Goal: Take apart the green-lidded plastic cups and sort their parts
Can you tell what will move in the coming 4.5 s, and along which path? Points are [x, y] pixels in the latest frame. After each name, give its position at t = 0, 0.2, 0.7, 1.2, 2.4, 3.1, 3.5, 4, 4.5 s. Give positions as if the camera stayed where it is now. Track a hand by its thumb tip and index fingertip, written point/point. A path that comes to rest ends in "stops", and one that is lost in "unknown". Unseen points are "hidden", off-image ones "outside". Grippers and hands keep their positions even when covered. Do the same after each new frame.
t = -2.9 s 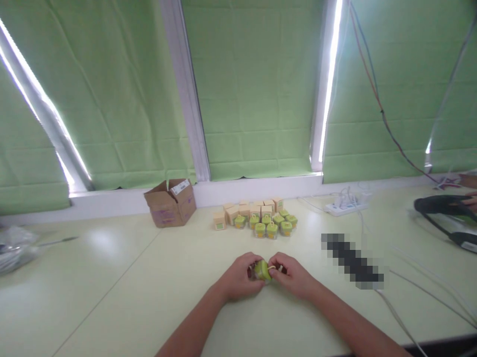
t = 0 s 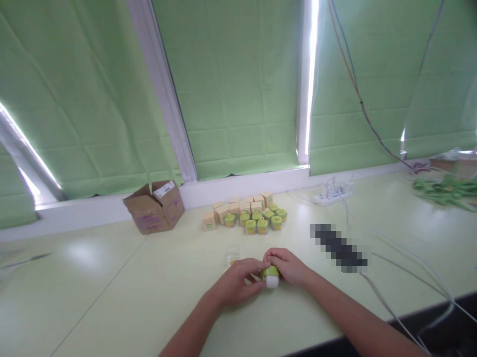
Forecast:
green plastic lid: [271, 272] [265, 263] [256, 264] [253, 264] [255, 269] [253, 263] stops
white plastic insert: [272, 282] [268, 272] [262, 266] [261, 267] [263, 268] [265, 259] [270, 254] stops
left hand: [263, 285]/[273, 267] [261, 275]/[266, 258] [256, 266]/[262, 263] [253, 271]/[261, 269] [258, 280]/[264, 265] [255, 273]/[258, 259] [249, 268]/[251, 254] [248, 269]/[250, 256] [249, 270]/[250, 258]
right hand: [267, 259]/[266, 266] [268, 252]/[264, 261] [262, 280]/[254, 260] [263, 278]/[254, 263] [263, 278]/[259, 266] [266, 268]/[262, 256] [272, 262]/[266, 249] [274, 264]/[267, 255] [273, 266]/[266, 249]

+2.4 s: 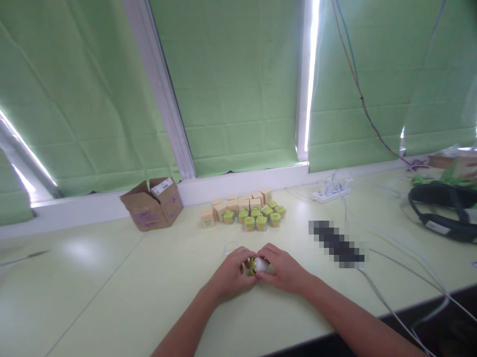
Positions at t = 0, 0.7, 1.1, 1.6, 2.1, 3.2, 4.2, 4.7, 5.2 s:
green plastic lid: [253, 266] [251, 260] [246, 257] [246, 258] [248, 259] [255, 265] stops
white plastic insert: [261, 265] [263, 256] [268, 251] [269, 254] [269, 255] hidden hidden hidden hidden
left hand: [255, 277]/[262, 262] [253, 269]/[256, 256] [247, 264]/[249, 251] [246, 266]/[248, 253] [247, 267]/[248, 255] [256, 277]/[259, 260] [258, 277]/[261, 260] [257, 280]/[262, 264] [256, 279]/[264, 262]
right hand: [261, 275]/[257, 263] [264, 264]/[259, 252] [270, 258]/[264, 246] [272, 261]/[265, 252] [271, 263]/[264, 246] [261, 267]/[261, 266] [261, 266]/[261, 267] [261, 268]/[264, 271] [261, 267]/[260, 268]

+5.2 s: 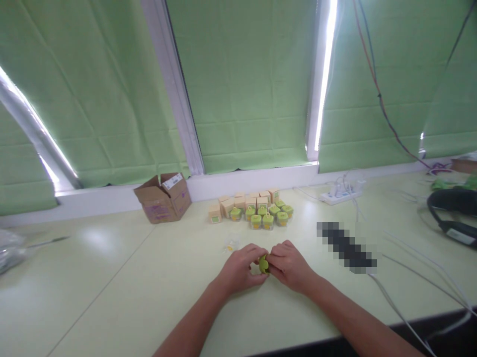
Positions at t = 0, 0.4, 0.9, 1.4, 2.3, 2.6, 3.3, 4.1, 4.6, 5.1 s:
green plastic lid: [264, 264] [262, 261] [262, 263] [251, 255] [228, 246] [228, 245] [224, 238] stops
green plastic lid: [256, 219] [256, 219] [256, 219] hidden hidden hidden hidden hidden [255, 221] [259, 249]
clear plastic cup: [256, 225] [256, 225] [256, 225] hidden hidden hidden hidden hidden [252, 228] [253, 254]
small pale stick: hidden hidden hidden [280, 244] [288, 251] stops
left hand: [262, 275]/[271, 260] [262, 272]/[267, 262] [262, 273]/[267, 261] [251, 264]/[251, 251] [231, 251]/[228, 246] [232, 248]/[227, 236] [252, 255]/[252, 244] unknown
right hand: [268, 264]/[266, 265] [267, 262]/[269, 263] [267, 264]/[268, 264] [284, 244]/[280, 244] [292, 249]/[292, 256] [290, 249]/[289, 251] [290, 247]/[289, 247] [290, 245]/[288, 243] [288, 245]/[287, 243] [275, 251]/[271, 249]

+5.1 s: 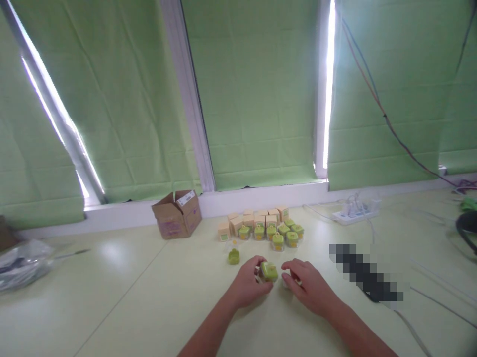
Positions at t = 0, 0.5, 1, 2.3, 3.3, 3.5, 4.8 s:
green plastic lid: [269, 271] [276, 282] [280, 280] [285, 272] [286, 283] [288, 287] [269, 292]
clear plastic cup: [263, 276] [268, 285] [270, 286] [255, 265] stops
white plastic insert: hidden hidden hidden [282, 282] [281, 289] [283, 293] [278, 291]
small pale stick: [300, 271] [299, 275] [297, 281] [303, 272] hidden hidden hidden
left hand: [269, 286]/[268, 267] [277, 300]/[278, 277] [278, 298]/[277, 278] [258, 271]/[254, 255] [271, 287]/[289, 271] [274, 290]/[290, 275] [282, 308]/[265, 301]
right hand: [286, 274]/[282, 272] [285, 281]/[284, 286] [288, 276]/[283, 280] [293, 267]/[288, 270] [289, 271]/[288, 278] [289, 271]/[287, 279] [281, 305]/[274, 290]

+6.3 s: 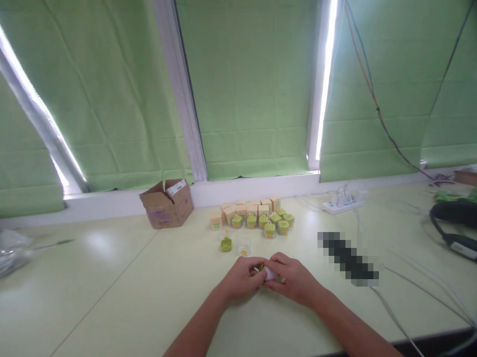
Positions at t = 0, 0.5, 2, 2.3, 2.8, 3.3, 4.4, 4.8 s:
green plastic lid: [262, 269] [261, 270] [262, 266] [260, 261] [254, 254] [254, 255] [265, 269] [266, 268]
white plastic insert: [271, 274] [270, 276] [274, 261] [282, 255] [272, 280] [271, 278] [273, 286] [273, 286]
left hand: [261, 277]/[272, 272] [261, 278]/[270, 279] [262, 278]/[266, 260] [258, 272]/[261, 255] [253, 263]/[253, 246] [254, 264]/[255, 247] [266, 278]/[273, 261] [267, 281]/[272, 258]
right hand: [268, 284]/[262, 268] [270, 283]/[265, 274] [274, 268]/[273, 256] [280, 260]/[277, 250] [271, 289]/[267, 277] [269, 287]/[270, 277] [271, 269]/[268, 269] [272, 270]/[269, 272]

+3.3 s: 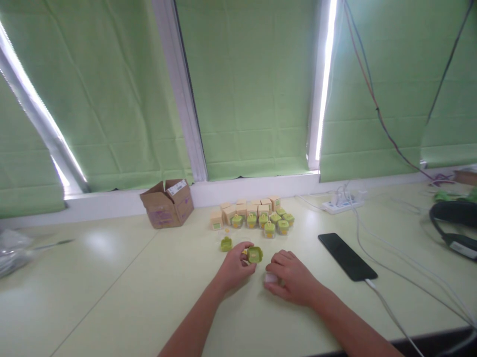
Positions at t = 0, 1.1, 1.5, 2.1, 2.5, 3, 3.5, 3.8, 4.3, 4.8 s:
green plastic lid: [254, 255] [265, 268] [266, 267] stops
left hand: [254, 264]/[255, 247] [266, 278]/[273, 260] [267, 280]/[272, 257] [270, 282]/[273, 259] stops
right hand: [269, 286]/[270, 276] [271, 268]/[268, 269] [272, 270]/[269, 272] [272, 270]/[273, 273] stops

